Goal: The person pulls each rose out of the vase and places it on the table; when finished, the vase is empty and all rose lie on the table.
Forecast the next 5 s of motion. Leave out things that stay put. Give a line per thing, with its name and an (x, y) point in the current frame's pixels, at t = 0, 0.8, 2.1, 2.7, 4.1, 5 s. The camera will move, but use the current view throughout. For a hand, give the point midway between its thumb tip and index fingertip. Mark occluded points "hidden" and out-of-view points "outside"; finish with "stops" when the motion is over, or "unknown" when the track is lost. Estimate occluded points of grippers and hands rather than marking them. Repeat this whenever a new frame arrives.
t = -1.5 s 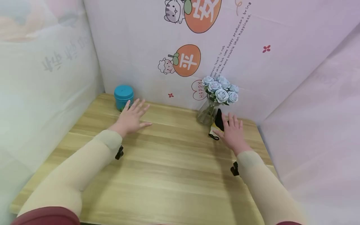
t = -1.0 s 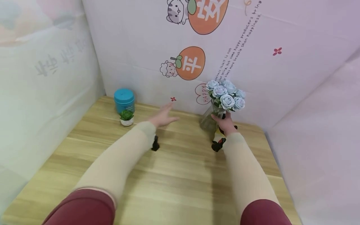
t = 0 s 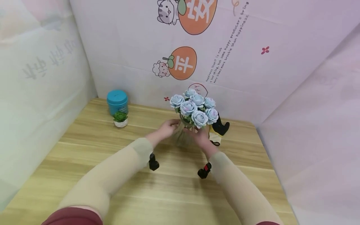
clear glass vase: (184, 133) (178, 142) (176, 141) hidden (177, 143) (177, 140)
pale blue rose: (177, 101) (174, 108) (135, 99) (139, 121) stops
pale blue rose: (188, 109) (184, 114) (184, 114) (184, 114) (181, 110) (179, 104)
pale blue rose: (200, 119) (194, 125) stops
pale blue rose: (197, 100) (188, 106) stops
pale blue rose: (191, 94) (180, 99) stops
left hand: (182, 122) (181, 118) (138, 109) (138, 127) (186, 115) (184, 111)
right hand: (191, 122) (187, 129) (186, 130) unknown

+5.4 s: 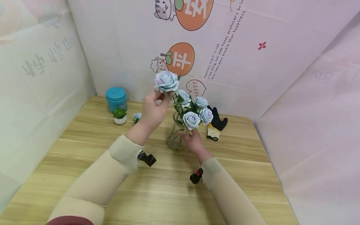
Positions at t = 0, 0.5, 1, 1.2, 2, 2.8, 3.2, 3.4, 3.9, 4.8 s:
pale blue rose: (167, 83) (145, 69) (154, 116) (154, 117) stops
pale blue rose: (191, 120) (191, 120) (191, 120) (191, 120) (191, 120) (195, 115) (262, 93) (269, 88) (207, 127) (195, 128)
left hand: (176, 91) (150, 82) (156, 121) (156, 122) (184, 128) stops
right hand: (185, 127) (185, 127) (185, 127) (185, 127) (186, 128) (192, 118) (237, 100) (249, 99) (207, 135) (199, 120)

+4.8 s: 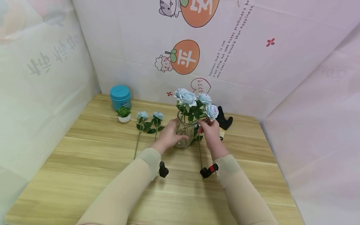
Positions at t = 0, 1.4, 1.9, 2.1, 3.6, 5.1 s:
pale blue rose: (212, 112) (245, 104) (238, 132) (235, 134) stops
pale blue rose: (205, 99) (205, 99) (205, 99) (205, 99) (213, 92) (250, 137)
right hand: (204, 120) (241, 116) (238, 140) (238, 141) (206, 103) (253, 144)

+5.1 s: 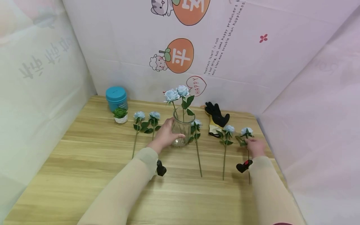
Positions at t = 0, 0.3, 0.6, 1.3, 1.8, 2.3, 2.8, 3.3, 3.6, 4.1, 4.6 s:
pale blue rose: (183, 91) (183, 91) (183, 91) (181, 92) (186, 90) (244, 57) (239, 93) (209, 122) (206, 126) stops
right hand: (249, 140) (249, 141) (244, 115) (185, 107) (187, 102) (230, 71) (236, 104) (212, 131) (211, 134) (217, 110) (183, 108)

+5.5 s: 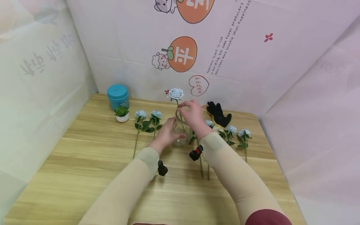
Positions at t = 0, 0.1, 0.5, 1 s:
pale blue rose: (176, 95) (178, 94) (237, 49) hidden
right hand: (182, 107) (184, 105) (224, 70) unknown

